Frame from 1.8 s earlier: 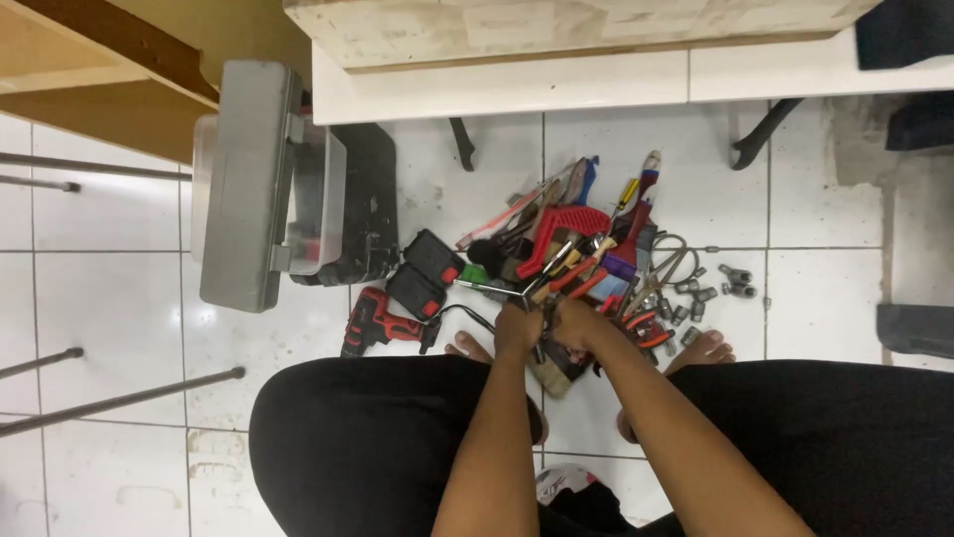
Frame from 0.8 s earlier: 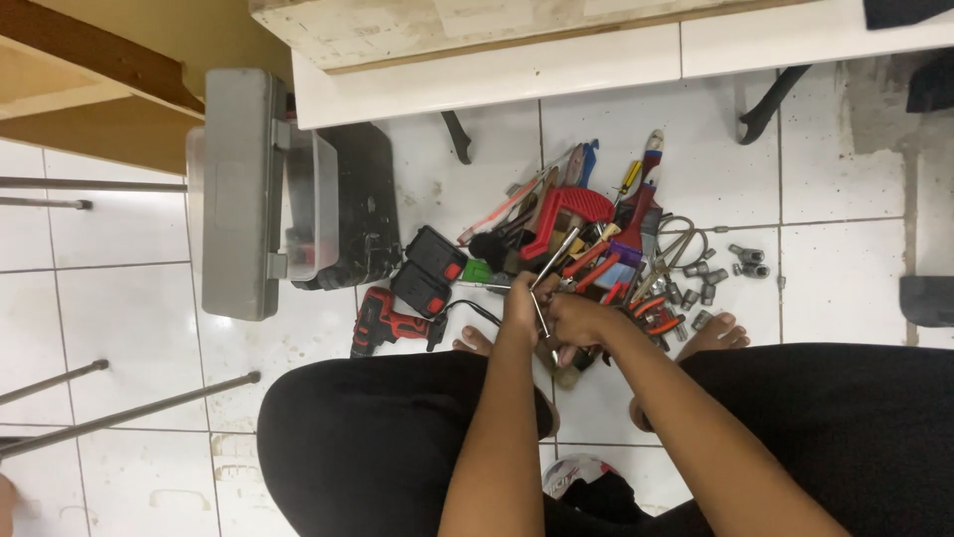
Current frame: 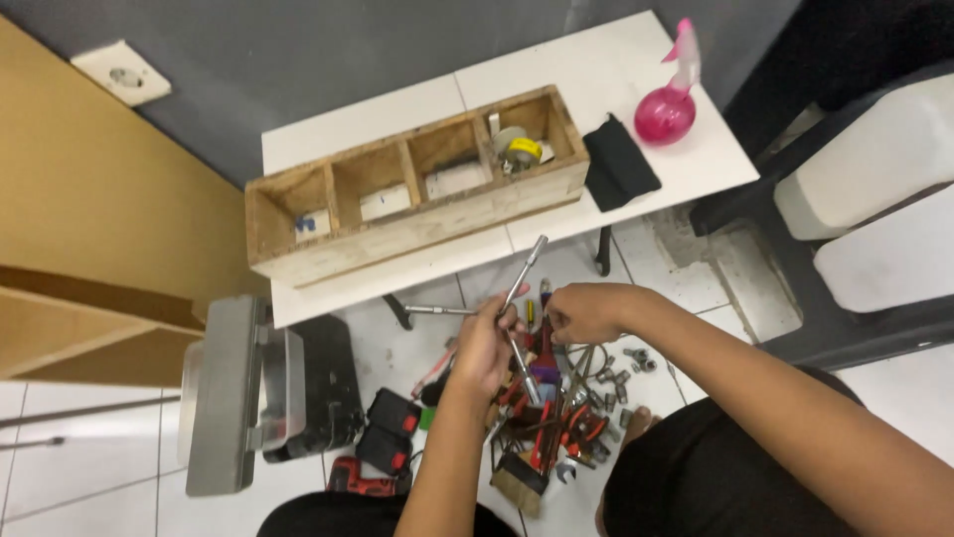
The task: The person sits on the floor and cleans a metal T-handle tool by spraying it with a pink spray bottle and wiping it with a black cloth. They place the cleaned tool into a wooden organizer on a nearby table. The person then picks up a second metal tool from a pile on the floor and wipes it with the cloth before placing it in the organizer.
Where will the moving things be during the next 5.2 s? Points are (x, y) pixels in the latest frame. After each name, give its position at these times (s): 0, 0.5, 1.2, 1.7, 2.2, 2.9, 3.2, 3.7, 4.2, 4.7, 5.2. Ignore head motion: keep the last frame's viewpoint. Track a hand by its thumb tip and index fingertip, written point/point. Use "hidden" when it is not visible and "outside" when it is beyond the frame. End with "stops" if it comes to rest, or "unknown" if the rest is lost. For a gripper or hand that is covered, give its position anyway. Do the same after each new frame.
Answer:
chrome Y-shaped socket wrench: (499, 313) (520, 318) (517, 327) (445, 338) (424, 351) (429, 343) (420, 340) (363, 340) (395, 340) (450, 352) (436, 336)
pink spray bottle: (666, 107) (666, 107) (668, 124) (647, 291) (563, 431) (545, 463) (540, 477) (551, 491) (544, 468) (514, 472) (531, 461)
left hand: (503, 294)/(526, 288) (532, 300)/(559, 298) (532, 307)/(559, 312) (447, 304)/(470, 330) (424, 315)/(452, 341) (416, 310)/(454, 321) (401, 309)/(435, 316) (343, 312)/(367, 311) (380, 310)/(400, 316) (464, 357)/(482, 344) (454, 338)/(463, 325)
right hand: (553, 339)/(565, 340) (645, 118)/(707, 77) (673, 90)/(670, 59) (633, 243)/(609, 241) (536, 397)/(525, 399) (510, 439)/(498, 435) (503, 452)/(491, 448) (508, 464)/(502, 465) (501, 439)/(494, 438) (474, 453)/(449, 450) (479, 442)/(474, 445)

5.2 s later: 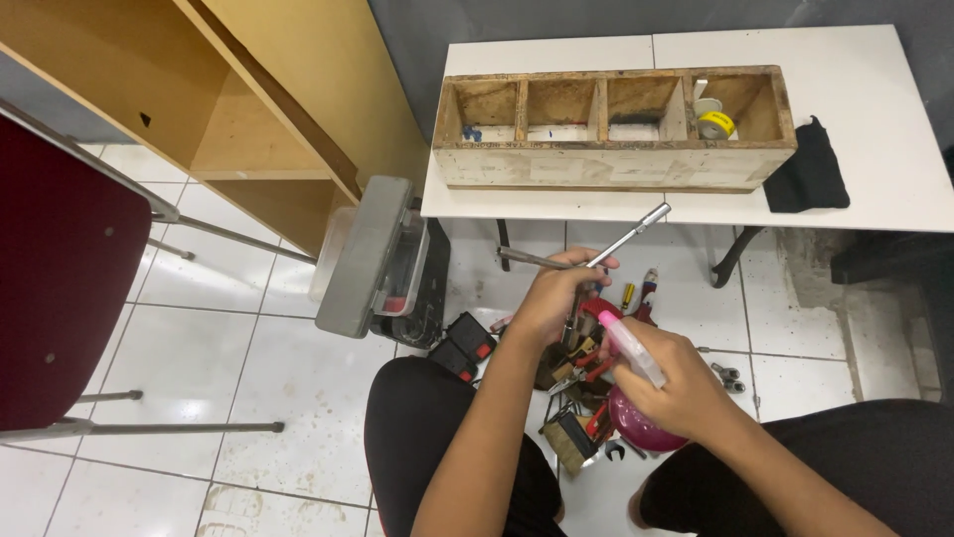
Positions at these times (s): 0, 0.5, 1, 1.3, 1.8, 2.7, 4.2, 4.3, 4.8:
chrome Y-shaped socket wrench: (584, 268) (554, 254) (549, 263) (571, 260) (587, 265) (581, 255) (621, 289) (629, 291) (648, 296)
pink spray bottle: (644, 406) (644, 410) (852, 240) (930, 163) (914, 150) (918, 158) stops
black cloth: (806, 170) (806, 170) (806, 170) (806, 170) (806, 170) (791, 159) (676, 232) (694, 223) (697, 228)
left hand: (601, 275)/(615, 266) (552, 236)/(578, 234) (552, 243)/(573, 246) (571, 240)/(590, 245) (594, 252)/(615, 253) (594, 238)/(613, 245) (620, 251)/(628, 291) (633, 253)/(637, 297) (650, 264)/(644, 310)
right hand: (612, 367)/(606, 369) (618, 373)/(610, 365) (847, 187)/(841, 176) outside (945, 98)/(949, 108) (765, 180)/(795, 156) (686, 209)/(671, 206) (725, 197)/(697, 193) (719, 186)/(700, 199)

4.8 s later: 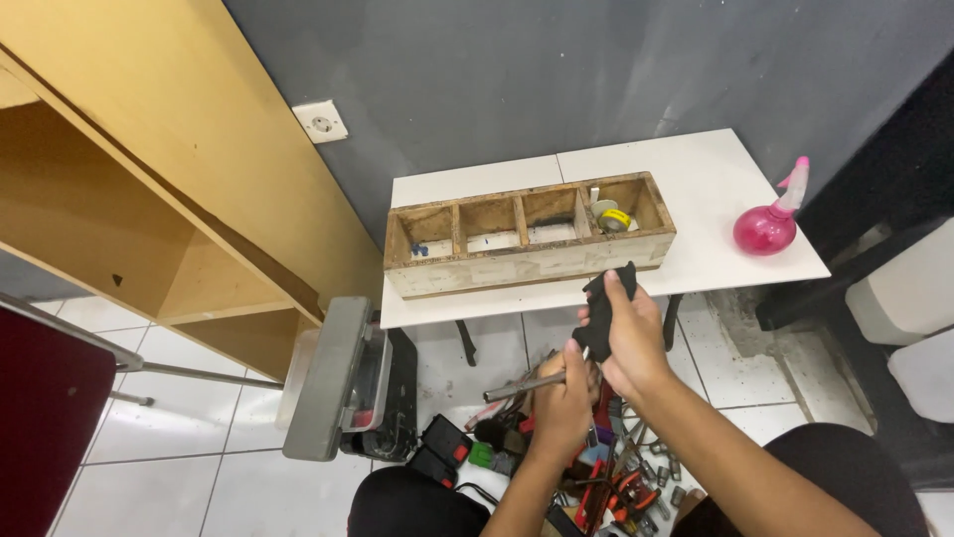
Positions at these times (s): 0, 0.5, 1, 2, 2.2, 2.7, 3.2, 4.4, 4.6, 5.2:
chrome Y-shaped socket wrench: (578, 373) (565, 356) (549, 364) (574, 354) (580, 358) (515, 370) (515, 369) (510, 352) (504, 355) (507, 365)
black cloth: (604, 309) (584, 311) (560, 346) (593, 346) (595, 332) (521, 407) (526, 417) (549, 417) (558, 446) (543, 405)
left hand: (574, 344)/(578, 386) (541, 340)/(565, 348) (485, 340)/(520, 374) (462, 320)/(497, 369) (445, 315)/(455, 303) (393, 338)/(429, 376) (396, 339)/(431, 377) (388, 339)/(425, 374) (382, 340)/(419, 376) (434, 324)/(466, 370)
right hand: (611, 273)/(601, 285) (587, 290)/(577, 292) (555, 331)/(545, 336) (585, 337)/(569, 336) (596, 323)/(569, 327) (515, 399)/(510, 405) (509, 408)/(494, 411) (530, 401)/(538, 432) (525, 422)/(531, 450) (527, 411)/(540, 427)

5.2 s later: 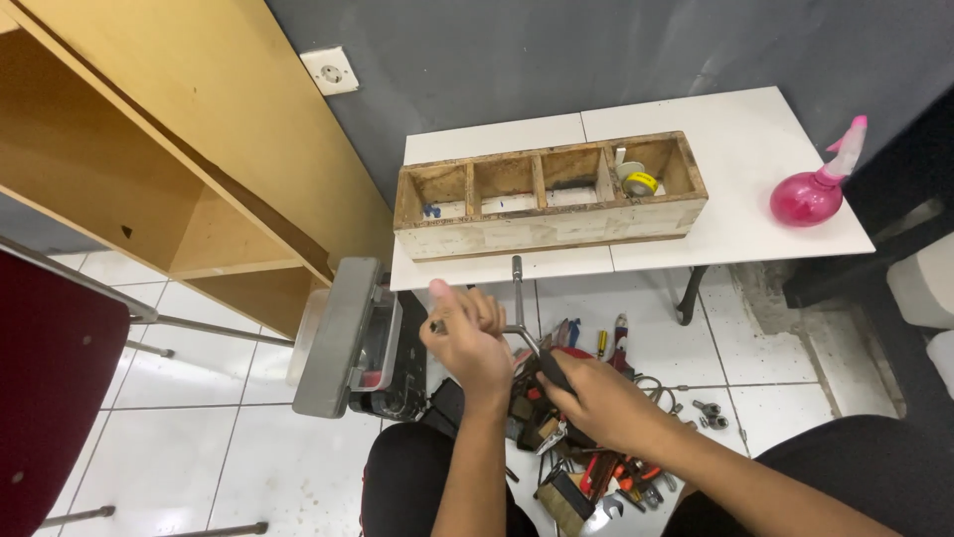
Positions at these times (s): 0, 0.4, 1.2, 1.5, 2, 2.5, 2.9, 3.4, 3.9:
chrome Y-shaped socket wrench: (520, 330) (549, 306) (611, 369) (618, 364) (622, 362) (627, 351) (633, 317) (585, 317) (628, 362)
black cloth: (556, 373) (608, 376) (647, 265) (607, 320) (614, 293) (630, 290) (665, 276) (670, 265) (623, 306)
left hand: (445, 283)/(477, 334) (547, 308)/(535, 331) (610, 358)/(585, 394) (614, 348)/(582, 385) (619, 354)/(587, 394) (630, 342)/(600, 380) (621, 321)/(636, 300) (586, 312)/(587, 361) (633, 361)/(606, 398)
right hand: (539, 378)/(552, 395) (581, 354)/(586, 392) (654, 249)/(632, 242) (597, 298)/(572, 288) (617, 262)/(593, 276) (637, 252)/(615, 271) (682, 262)/(670, 241) (700, 224)/(664, 233) (609, 282)/(584, 278)

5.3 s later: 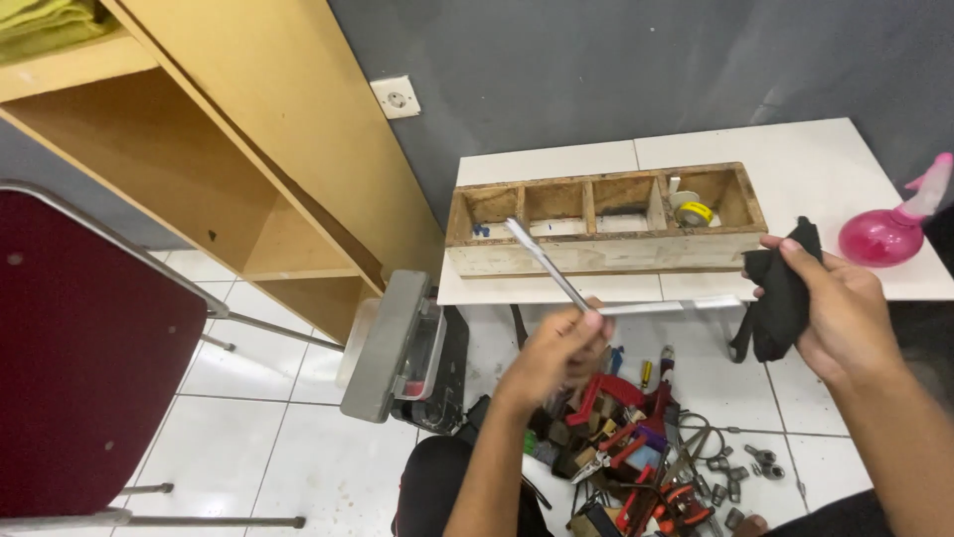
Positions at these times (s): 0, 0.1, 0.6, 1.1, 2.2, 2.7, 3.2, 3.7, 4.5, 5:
chrome Y-shaped socket wrench: (592, 312) (538, 257) (456, 155) (479, 184) (482, 189) (490, 190) (490, 193) hidden hidden hidden
black cloth: (780, 291) (776, 296) (743, 302) (736, 297) (727, 304) (725, 306) (695, 322) (616, 382) (673, 426) (701, 439)
left hand: (596, 316)/(602, 346) (543, 256)/(562, 282) (456, 146)/(472, 152) (480, 180)/(472, 189) (481, 187)/(496, 198) (490, 178)/(489, 183) (590, 221)/(600, 226) (610, 380)/(603, 392) (611, 461)/(599, 437) (656, 497)/(639, 468)
right hand: (786, 243)/(766, 241) (781, 247)/(765, 245) (734, 261)/(722, 251) (723, 263)/(710, 257) (710, 278)/(697, 274) (706, 281)/(693, 277) (666, 302)/(661, 308) (617, 401)/(618, 401) (656, 422)/(681, 417) (696, 432)/(701, 433)

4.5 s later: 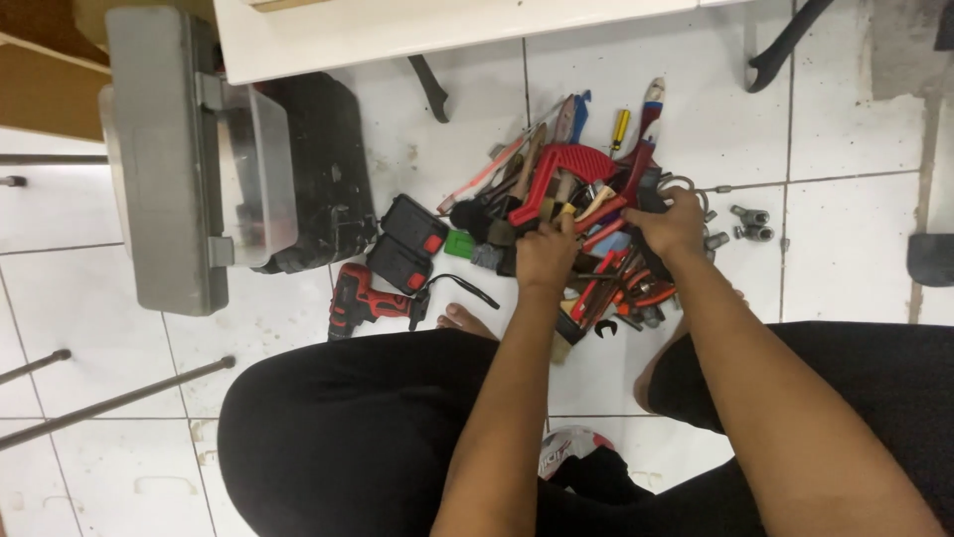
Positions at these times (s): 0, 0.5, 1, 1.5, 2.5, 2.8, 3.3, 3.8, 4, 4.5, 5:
black cloth: (650, 209) (684, 221) (660, 255) (659, 257) (580, 247) (598, 240) (614, 215) (608, 207) (609, 204) (566, 204) (632, 177)
red-handled saw: (566, 164) (566, 164) (566, 164) (566, 164) (566, 164) (566, 164) (566, 164) (530, 139) (481, 154) (464, 168) (438, 158)
red paintbrush with purple band: (629, 191) (629, 191) (629, 191) (629, 191) (633, 191) (671, 187) (685, 157) stops
brown-handled paintbrush: (523, 179) (523, 179) (523, 179) (523, 179) (523, 179) (523, 179) (552, 153) (550, 174) (550, 174) (547, 168) (627, 140)
left hand: (568, 251)/(554, 229) (618, 290)/(601, 258) (548, 270)/(549, 275) (553, 241)/(562, 230) (550, 289)/(538, 295) (529, 295)/(525, 302) (567, 233)/(575, 207) (495, 188)/(497, 178) (464, 206)/(461, 202) (521, 214)/(473, 200) (497, 205)/(486, 186)
right hand: (629, 209)/(661, 195) (680, 214)/(684, 213) (648, 247)/(674, 243) (646, 248)/(673, 246) (581, 275)/(587, 217) (600, 269)/(607, 219) (603, 234)/(614, 220) (625, 215)/(621, 218) (621, 214)/(619, 214) (550, 211)/(578, 191) (610, 187)/(639, 181)

